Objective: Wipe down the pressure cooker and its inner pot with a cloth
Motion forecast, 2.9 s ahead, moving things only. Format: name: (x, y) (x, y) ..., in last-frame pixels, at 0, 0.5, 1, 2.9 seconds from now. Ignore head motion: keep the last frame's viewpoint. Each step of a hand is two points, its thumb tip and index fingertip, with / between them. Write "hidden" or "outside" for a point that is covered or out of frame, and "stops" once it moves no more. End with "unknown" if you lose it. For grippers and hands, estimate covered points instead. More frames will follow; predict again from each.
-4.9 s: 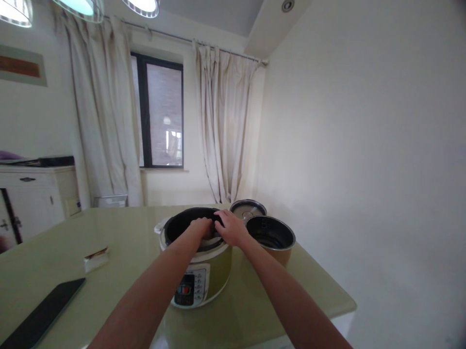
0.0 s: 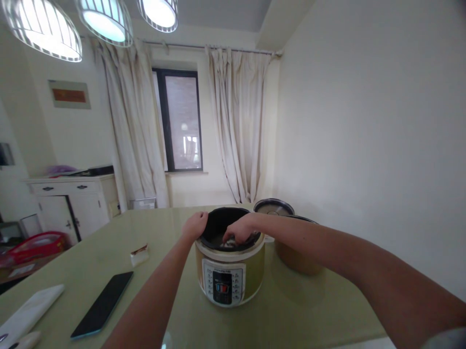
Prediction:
grey patterned cloth: (229, 243) (217, 217) (240, 239) (241, 235)
right hand: (239, 242)/(225, 249) (223, 235)/(229, 240) (237, 247)/(241, 241) (244, 234)/(242, 236)

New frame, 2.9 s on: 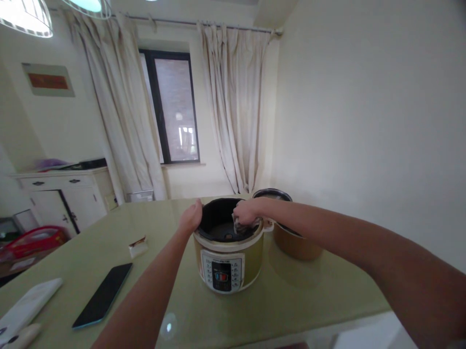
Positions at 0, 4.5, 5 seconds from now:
grey patterned cloth: (240, 225) (230, 220) hidden
right hand: (242, 223)/(241, 226) (234, 233)/(236, 231) (231, 247)/(238, 240)

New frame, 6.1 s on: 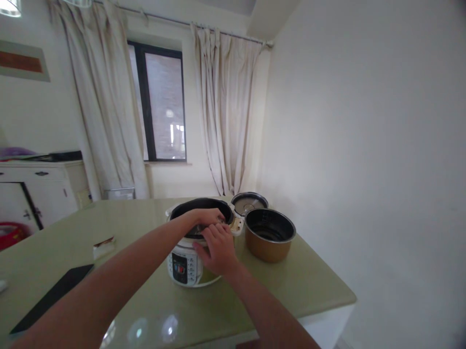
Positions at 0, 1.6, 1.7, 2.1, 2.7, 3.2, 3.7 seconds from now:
grey patterned cloth: hidden (170, 199) (147, 207) (152, 261) (126, 271) stops
copper-colored inner pot: (269, 235) (269, 235) (269, 235) (269, 235) (271, 235) (232, 193) (190, 212)
right hand: (194, 244)/(201, 239) (204, 236)/(205, 240) (203, 236)/(203, 240) (253, 233)/(254, 222) (271, 237)/(273, 237) (246, 193)/(256, 197) (197, 212)/(202, 210)

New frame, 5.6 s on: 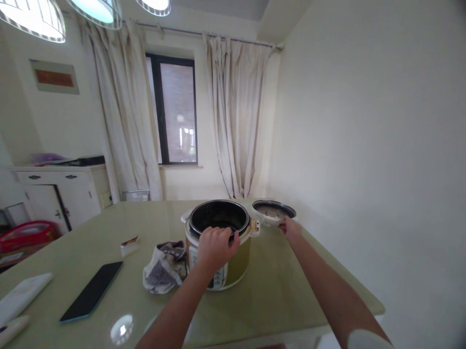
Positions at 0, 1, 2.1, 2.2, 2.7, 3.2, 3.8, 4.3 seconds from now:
pressure cooker lid: hidden (236, 188) (215, 215) (215, 216) (218, 221) (217, 224) stops
left hand: (235, 232)/(228, 241) (213, 180)/(229, 181) (231, 190)/(213, 188) (231, 191)/(213, 189) (230, 196)/(216, 204) (192, 206)/(195, 208) (187, 210)/(190, 208) unknown

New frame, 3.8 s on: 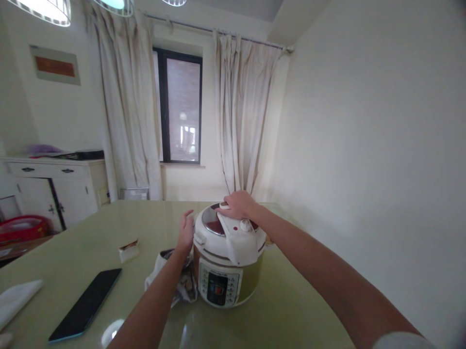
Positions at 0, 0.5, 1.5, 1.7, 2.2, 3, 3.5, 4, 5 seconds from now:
right hand: (214, 210)/(228, 206) (215, 212)/(228, 206) (226, 219)/(224, 209) (225, 219)/(224, 209) (222, 217)/(224, 209) (214, 212)/(228, 202) (221, 207)/(229, 201) (229, 209)/(222, 199) (212, 204)/(222, 200)

